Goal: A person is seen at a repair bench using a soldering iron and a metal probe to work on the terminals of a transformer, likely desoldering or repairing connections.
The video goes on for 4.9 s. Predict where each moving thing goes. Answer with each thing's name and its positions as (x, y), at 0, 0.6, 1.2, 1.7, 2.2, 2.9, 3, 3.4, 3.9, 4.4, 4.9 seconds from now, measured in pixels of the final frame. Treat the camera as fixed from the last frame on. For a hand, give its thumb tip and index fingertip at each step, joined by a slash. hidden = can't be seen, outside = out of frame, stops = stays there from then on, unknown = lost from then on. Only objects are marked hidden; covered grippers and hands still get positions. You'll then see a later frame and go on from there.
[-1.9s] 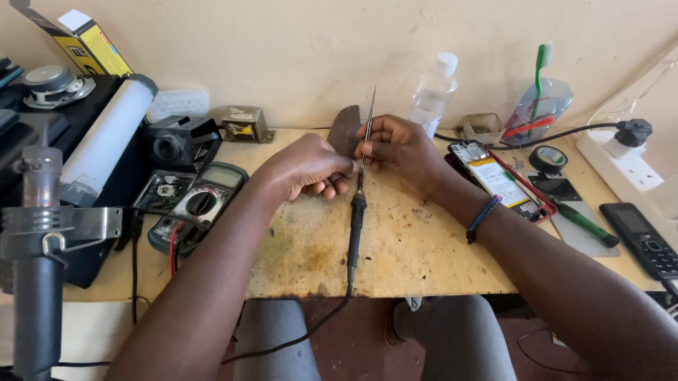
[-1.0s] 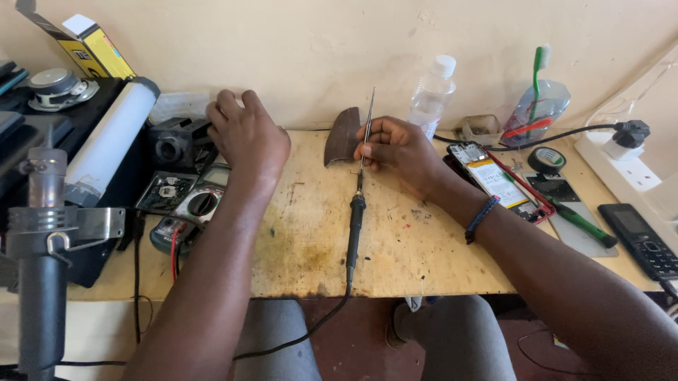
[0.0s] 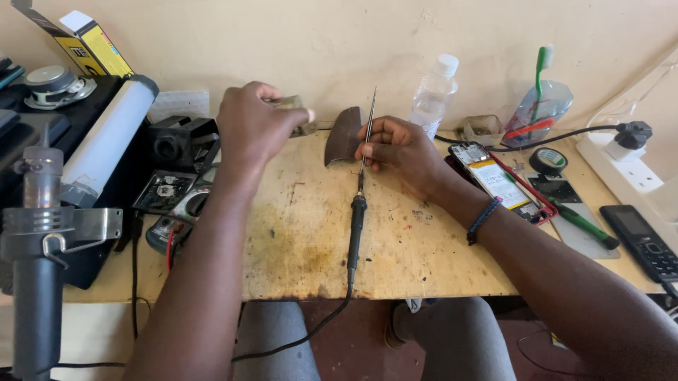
small brass-coloured transformer: (292, 114) (347, 192) (347, 210) (343, 217) stops
left hand: (309, 119)/(287, 106) (358, 206)/(358, 171) (353, 234)/(348, 190) (358, 218)/(351, 195) (343, 159)/(335, 166) (346, 171)/(339, 169) (345, 173)/(348, 170) (350, 184)/(354, 175) (352, 182)/(352, 175) (357, 162)/(353, 159) (357, 160)/(351, 158)
right hand: (364, 151)/(359, 136) (362, 149)/(357, 133) (362, 149)/(358, 135) (361, 147)/(359, 131) (363, 148)/(360, 132) (364, 145)/(362, 129) (366, 143)/(364, 129) (369, 140)/(366, 127) (370, 139)/(368, 127) (378, 140)/(367, 134) (366, 151)/(362, 147)

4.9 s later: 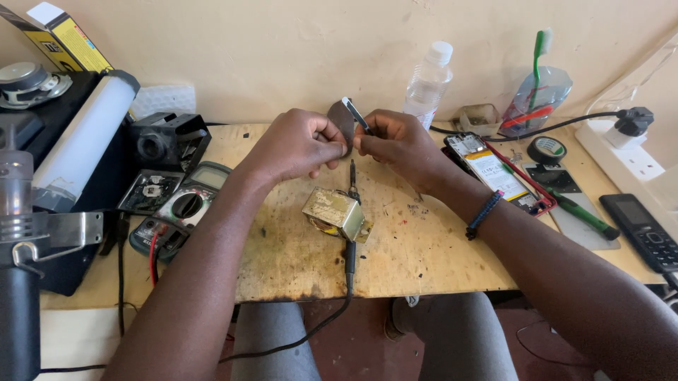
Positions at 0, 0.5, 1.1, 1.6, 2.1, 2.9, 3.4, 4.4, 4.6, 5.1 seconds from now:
metal tweezers: (364, 125) (366, 125) (364, 131) (366, 123) (379, 118) (375, 126) stops
left hand: (349, 154)/(343, 151) (346, 135)/(342, 155) (345, 140)/(342, 151) (341, 148)/(337, 156) (344, 159)/(338, 167) (350, 158)/(339, 165) (351, 159)/(338, 165) (345, 162)/(339, 165) stops
right hand: (358, 144)/(354, 140) (356, 141)/(355, 136) (348, 144)/(348, 138) (354, 132)/(352, 134) (365, 123)/(366, 121) (359, 134)/(364, 131) stops

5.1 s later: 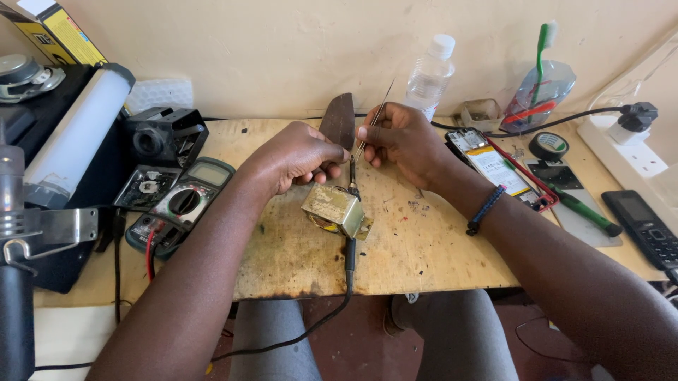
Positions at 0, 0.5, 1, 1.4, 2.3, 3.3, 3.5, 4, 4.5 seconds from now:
left hand: (346, 158)/(340, 161) (345, 160)/(340, 162) (343, 149)/(338, 161) (332, 135)/(328, 152) (322, 119)/(321, 130) (320, 118)/(319, 130) (320, 118)/(319, 129) (320, 119)/(319, 129) (341, 151)/(332, 156)

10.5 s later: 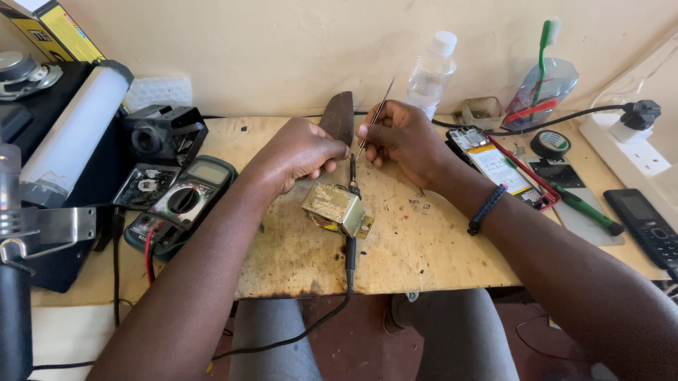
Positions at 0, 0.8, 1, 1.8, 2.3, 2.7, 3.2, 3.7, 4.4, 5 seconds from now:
right hand: (357, 129)/(363, 128) (358, 129)/(364, 127) (357, 129)/(364, 127) (359, 129)/(364, 125) (366, 133)/(366, 119) stops

